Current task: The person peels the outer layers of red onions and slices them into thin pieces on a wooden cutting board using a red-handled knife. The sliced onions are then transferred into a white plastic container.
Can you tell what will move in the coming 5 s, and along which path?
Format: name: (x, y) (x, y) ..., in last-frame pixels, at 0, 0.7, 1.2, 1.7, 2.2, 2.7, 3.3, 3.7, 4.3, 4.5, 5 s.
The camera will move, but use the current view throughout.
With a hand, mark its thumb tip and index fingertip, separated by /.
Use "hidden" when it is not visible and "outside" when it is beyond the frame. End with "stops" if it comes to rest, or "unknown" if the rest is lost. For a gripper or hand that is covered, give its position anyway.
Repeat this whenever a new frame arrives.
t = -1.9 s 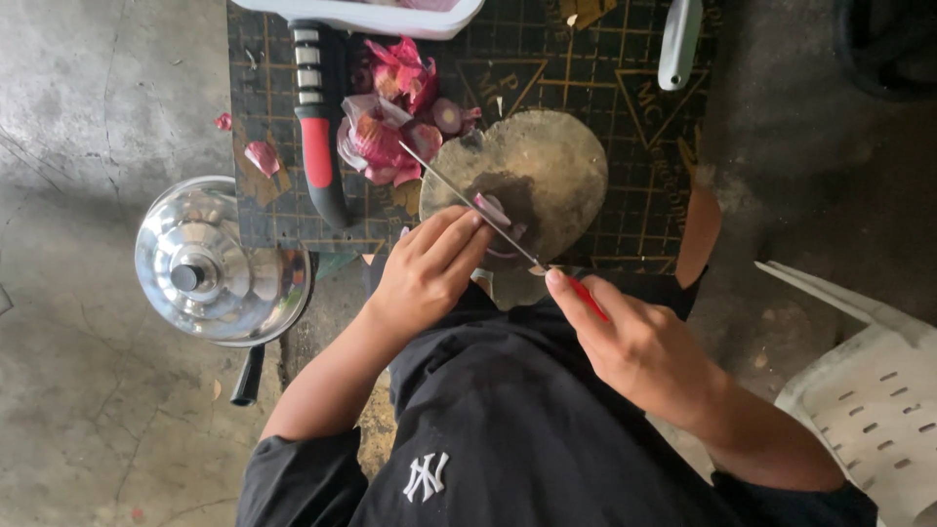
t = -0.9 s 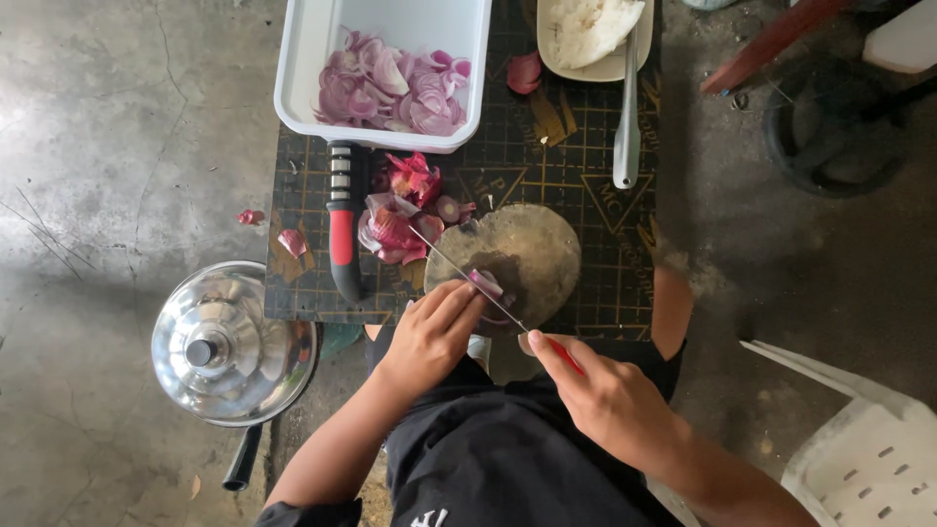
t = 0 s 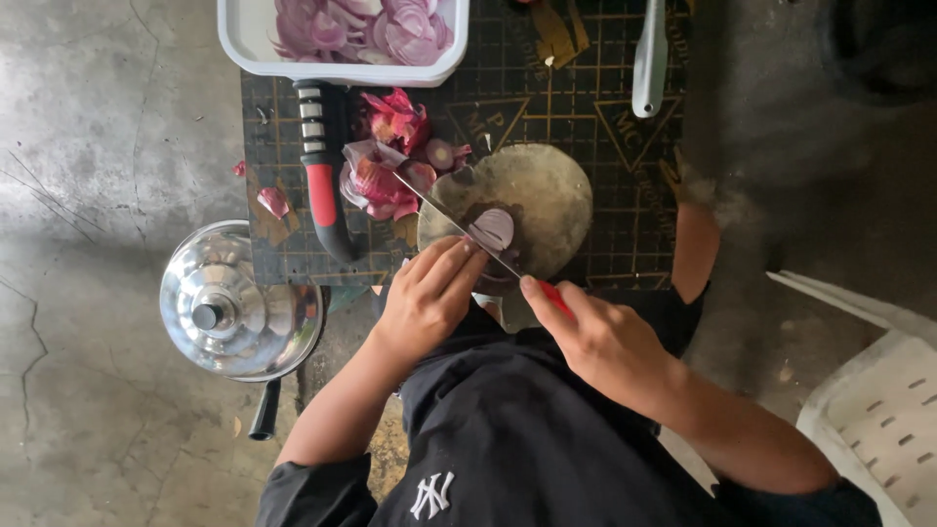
red-handled knife: (492, 255) (490, 253) (498, 268) (494, 263) (487, 253) (496, 263) (510, 244) (500, 259) stops
sliced red onion: (488, 236) (490, 238) (490, 237) (487, 239) (485, 239) (486, 239) (510, 224) stops
left hand: (472, 281)/(489, 258) (471, 275)/(482, 260) (467, 275)/(479, 259) (467, 279)/(480, 259) (468, 279)/(482, 258) (465, 282)/(479, 260) (486, 255)/(492, 247) (478, 264)/(484, 258) stops
right hand: (558, 315)/(527, 286) (554, 314)/(524, 284) (569, 330)/(534, 299) (560, 326)/(528, 296) (553, 310)/(521, 281) (556, 325)/(520, 293) (576, 303)/(549, 266) (565, 323)/(535, 292) (559, 326)/(524, 292) (552, 323)/(517, 290) (548, 321)/(515, 287)

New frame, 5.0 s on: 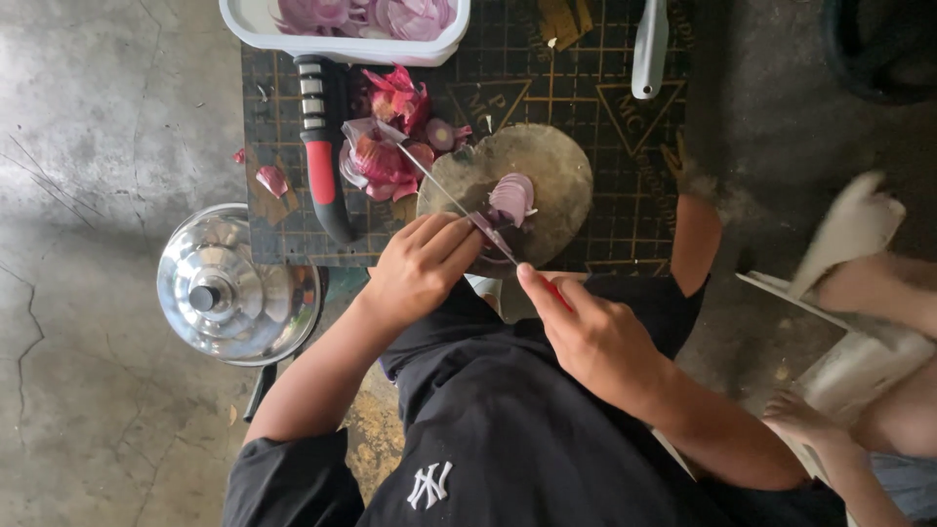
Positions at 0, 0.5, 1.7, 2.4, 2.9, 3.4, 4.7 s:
red-handled knife: (492, 237) (493, 238) (471, 231) (485, 234) (508, 257) (597, 214) (483, 167)
sliced red onion: (505, 208) (504, 207) (494, 211) (488, 224) (505, 214) (501, 218) (429, 105)
left hand: (477, 241)/(478, 239) (476, 240)/(480, 237) (466, 255)/(471, 242) (487, 293)/(487, 275) (533, 308)/(506, 243) (490, 276)/(468, 221) (450, 152)/(419, 97)
right hand: (545, 302)/(513, 266) (548, 299)/(515, 264) (530, 294)/(499, 264) (550, 297)/(518, 279) (554, 310)/(525, 298) (624, 285)/(626, 230) (533, 226)/(520, 165)

